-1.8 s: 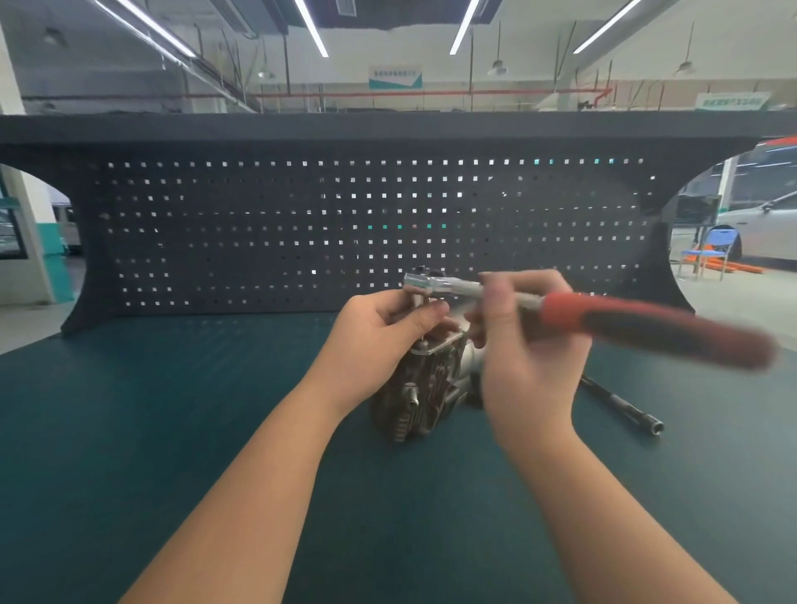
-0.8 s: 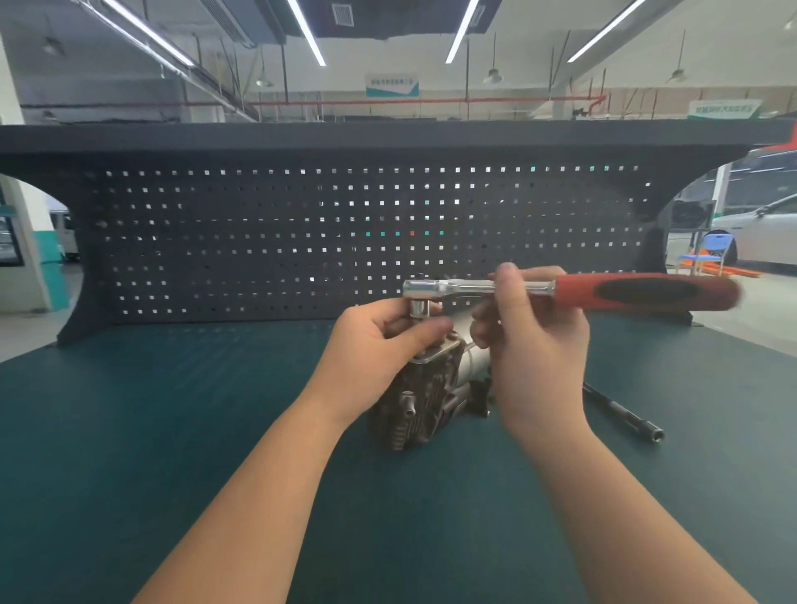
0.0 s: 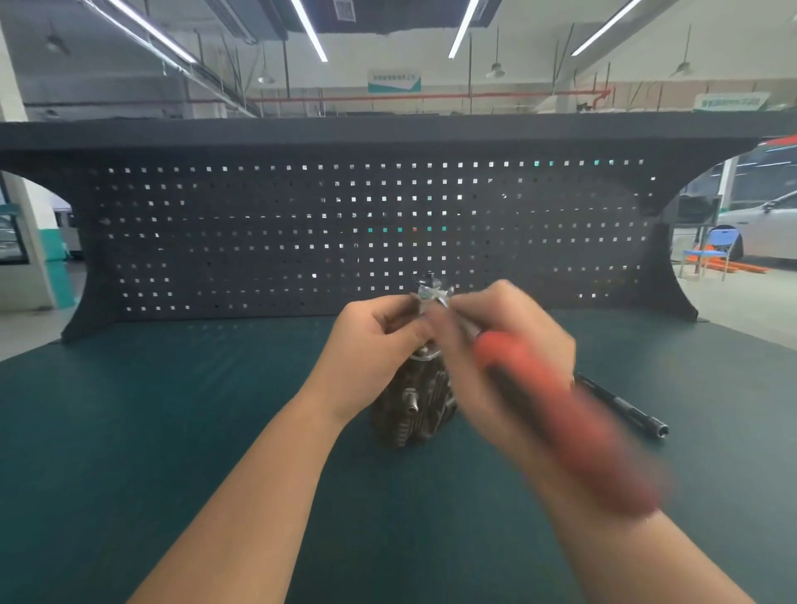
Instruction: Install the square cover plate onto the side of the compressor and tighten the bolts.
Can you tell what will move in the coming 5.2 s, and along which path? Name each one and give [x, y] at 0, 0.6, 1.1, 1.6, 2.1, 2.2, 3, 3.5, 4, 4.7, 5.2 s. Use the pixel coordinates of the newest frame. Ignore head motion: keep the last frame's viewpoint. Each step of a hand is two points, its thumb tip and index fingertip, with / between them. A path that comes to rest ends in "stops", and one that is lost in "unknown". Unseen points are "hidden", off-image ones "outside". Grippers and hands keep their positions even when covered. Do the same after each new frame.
ratchet wrench with red handle: [511, 364] [573, 299] [529, 305] [575, 315] [483, 381] [567, 322] [596, 314] [569, 327] [565, 329] [572, 331] [506, 368]
left hand: [449, 320]/[456, 335] [455, 317]/[461, 303] [445, 316]/[462, 311] [442, 306]/[458, 312] [429, 321]/[450, 344] [439, 309]/[456, 314] [426, 292]/[445, 299] [387, 285]/[429, 303] [381, 279]/[426, 296] [391, 274]/[432, 301] [416, 314]/[435, 307]
right hand: [429, 311]/[436, 328] [501, 264]/[509, 294] [504, 280]/[488, 285] [514, 270]/[517, 290] [431, 320]/[433, 323] [484, 278]/[489, 293] [525, 273]/[528, 292] [520, 291]/[515, 300] [512, 294]/[513, 302] [514, 300]/[517, 305] [455, 292]/[457, 336]

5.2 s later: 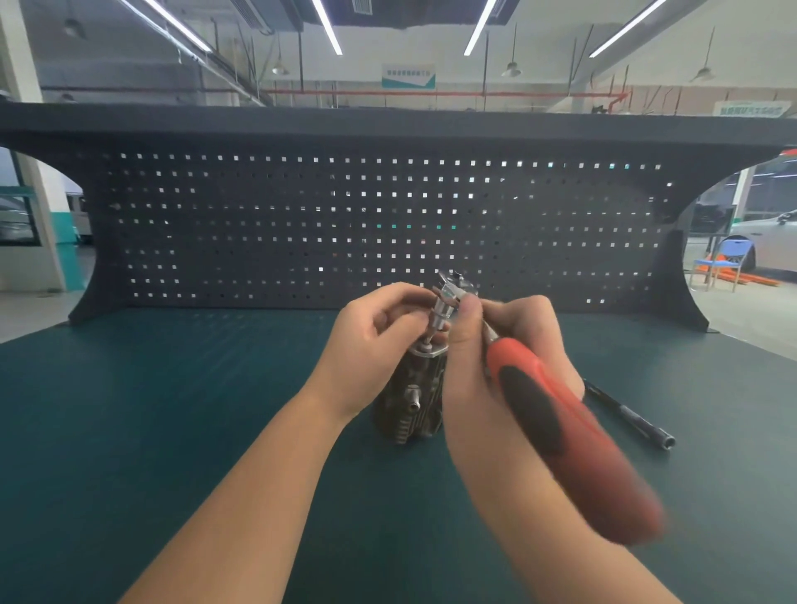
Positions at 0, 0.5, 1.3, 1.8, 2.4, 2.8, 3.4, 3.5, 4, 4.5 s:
ratchet wrench with red handle: [517, 371] [534, 349] [570, 315] [440, 386] [404, 388] [547, 322] [539, 311] [560, 303] [520, 305] [555, 301]
left hand: [424, 312]/[445, 306] [447, 310]/[451, 316] [449, 313]/[456, 311] [443, 311]/[445, 335] [429, 303]/[448, 335] [447, 313]/[458, 309] [439, 308]/[452, 311] [444, 310]/[450, 301] [439, 316]/[455, 313] [464, 352]/[456, 305]
right hand: [467, 291]/[467, 337] [464, 289]/[477, 322] [509, 280]/[508, 294] [418, 312]/[424, 347] [409, 319]/[412, 338] [519, 291]/[514, 303] [508, 276]/[510, 295] [521, 264]/[516, 291] [512, 278]/[495, 291] [517, 269]/[505, 298]

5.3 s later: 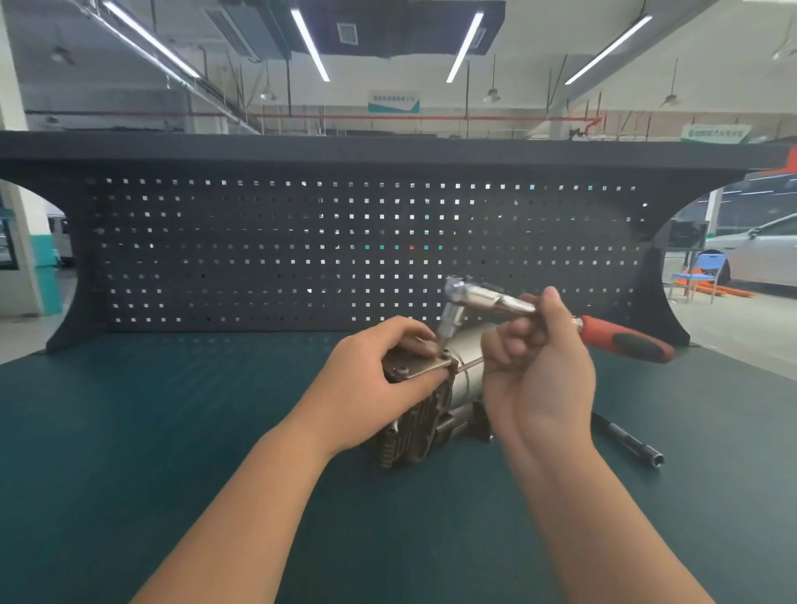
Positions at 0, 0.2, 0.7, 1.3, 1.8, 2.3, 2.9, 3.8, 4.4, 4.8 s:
ratchet wrench with red handle: [563, 323] [576, 330] [555, 317] [544, 313] [441, 398] [510, 400] [559, 318] [549, 312] [546, 311] [538, 305]
left hand: [443, 375]/[440, 339] [443, 356]/[447, 329] [416, 359]/[426, 330] [437, 322]/[441, 326] [426, 315]/[421, 355] [450, 326]/[443, 328] [447, 324]/[443, 319] [432, 323]/[442, 324] [438, 325]/[440, 333] [441, 324]/[448, 318]
right hand: [537, 288]/[526, 301] [548, 299]/[533, 308] [514, 286]/[504, 302] [477, 278]/[487, 304] [405, 334]/[443, 361] [459, 307]/[495, 355] [497, 279]/[496, 324] [478, 277]/[488, 319] [482, 277]/[504, 316] [493, 280]/[515, 309]

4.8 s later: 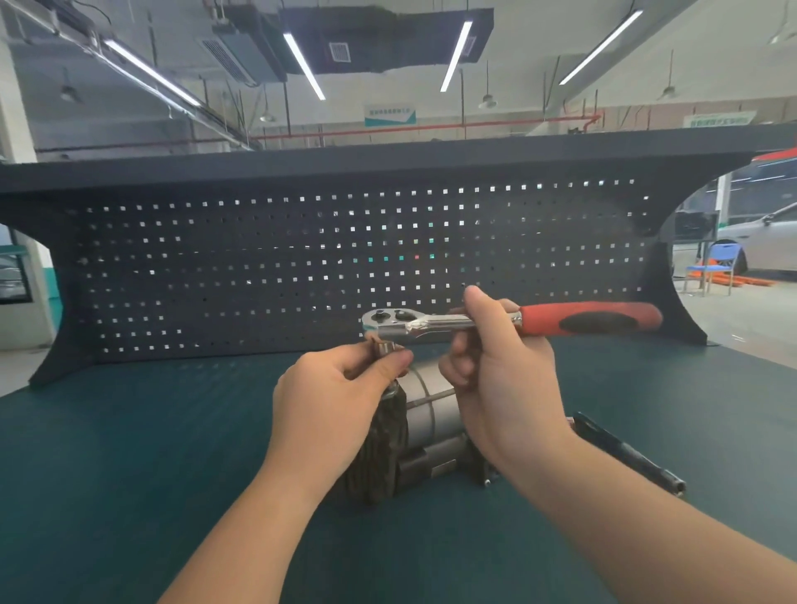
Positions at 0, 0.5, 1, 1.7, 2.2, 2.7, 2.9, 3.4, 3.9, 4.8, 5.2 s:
ratchet wrench with red handle: [514, 320] [566, 295] [496, 391] [551, 403] [561, 400] [572, 397] [538, 387] [541, 371] [542, 370] [545, 372] [562, 363]
metal compressor with square cover plate: [417, 426] [417, 426] [395, 413] [417, 399] [412, 424] [392, 440] [366, 456] [355, 468] [340, 470] stops
left hand: [407, 347]/[413, 341] [394, 382]/[400, 328] [401, 382]/[302, 291] [335, 324]/[305, 314] [456, 340]/[447, 344] [356, 347]/[348, 365] [280, 366]/[273, 387] [345, 346]/[391, 333] [391, 385]/[406, 374] [392, 362]/[412, 352] [493, 406]/[494, 382]
right hand: [463, 293]/[486, 327] [525, 255]/[535, 278] [436, 337]/[425, 336] [512, 358]/[489, 363] unknown

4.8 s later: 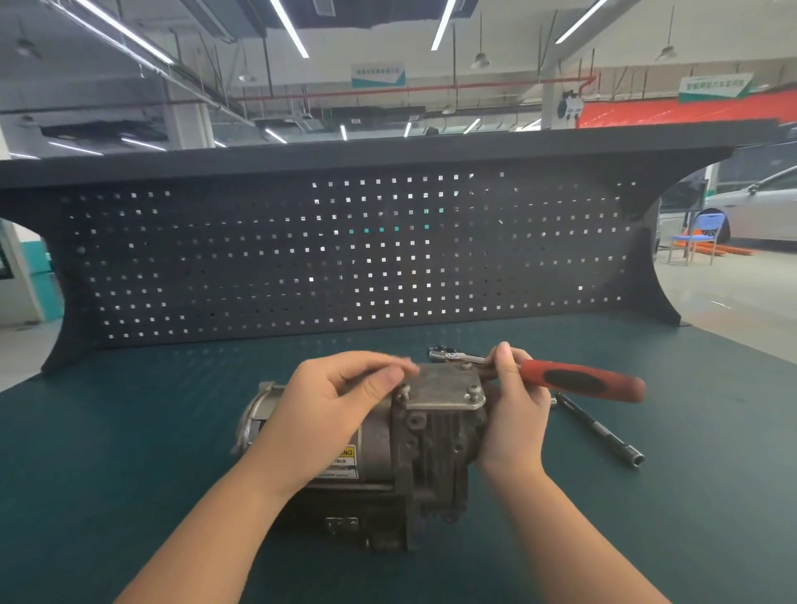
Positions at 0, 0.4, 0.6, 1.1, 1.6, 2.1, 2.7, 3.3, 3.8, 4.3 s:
ratchet wrench with red handle: [533, 372] [548, 365] [648, 333] [643, 334] [640, 340] [637, 328] [576, 319] [649, 348] [645, 325] [669, 366]
left hand: [407, 375]/[423, 364] [490, 406]/[490, 386] [484, 402]/[482, 394] [475, 391]/[480, 375] [466, 374]/[476, 366] [501, 356]/[499, 338] [479, 349]/[492, 351] [488, 352]/[494, 353] [481, 392]/[491, 359] [503, 366]/[496, 345]
right hand: [499, 346]/[488, 367] [520, 339]/[493, 350] [609, 298]/[576, 306] [592, 303]/[562, 314] [584, 309]/[556, 323] [573, 298]/[551, 322] [550, 295]/[542, 314] [577, 309]/[552, 330] [574, 299]/[555, 313] [580, 321]/[571, 340]

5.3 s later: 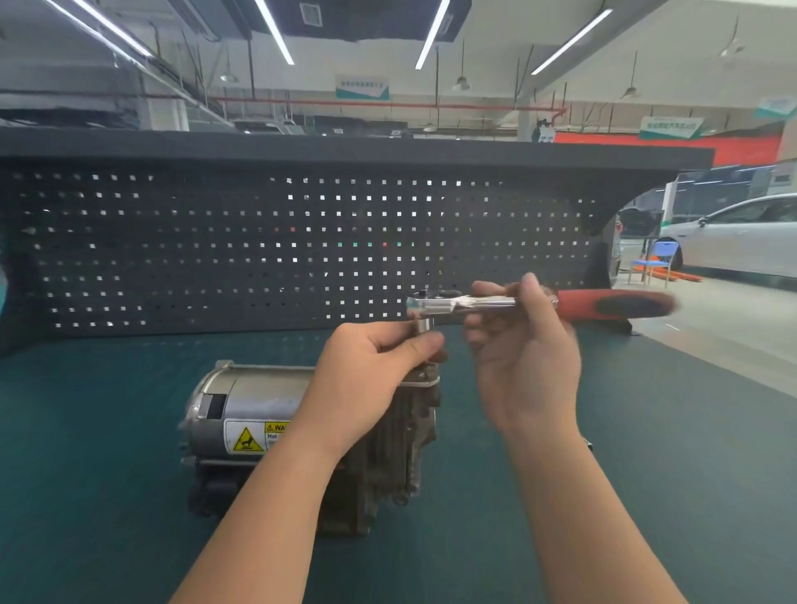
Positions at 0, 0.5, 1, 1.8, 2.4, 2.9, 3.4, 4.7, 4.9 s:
ratchet wrench with red handle: [545, 304] [585, 315] [600, 320] [583, 312] [560, 307] [547, 313] [528, 305] [576, 321] [531, 325]
left hand: [437, 334]/[448, 343] [397, 324]/[430, 325] [406, 336]/[444, 347] [449, 366]/[444, 359] [447, 332]/[459, 331] [444, 332]/[461, 330] [445, 337]/[454, 356] [449, 341]/[461, 350] [442, 337]/[458, 343]
right hand: [517, 279]/[512, 293] [520, 278]/[514, 295] [542, 280]/[533, 298] [524, 278]/[516, 292] [516, 276]/[513, 292] [522, 284]/[515, 296] [513, 280]/[499, 296] [536, 286]/[525, 299] [515, 295]/[505, 307]

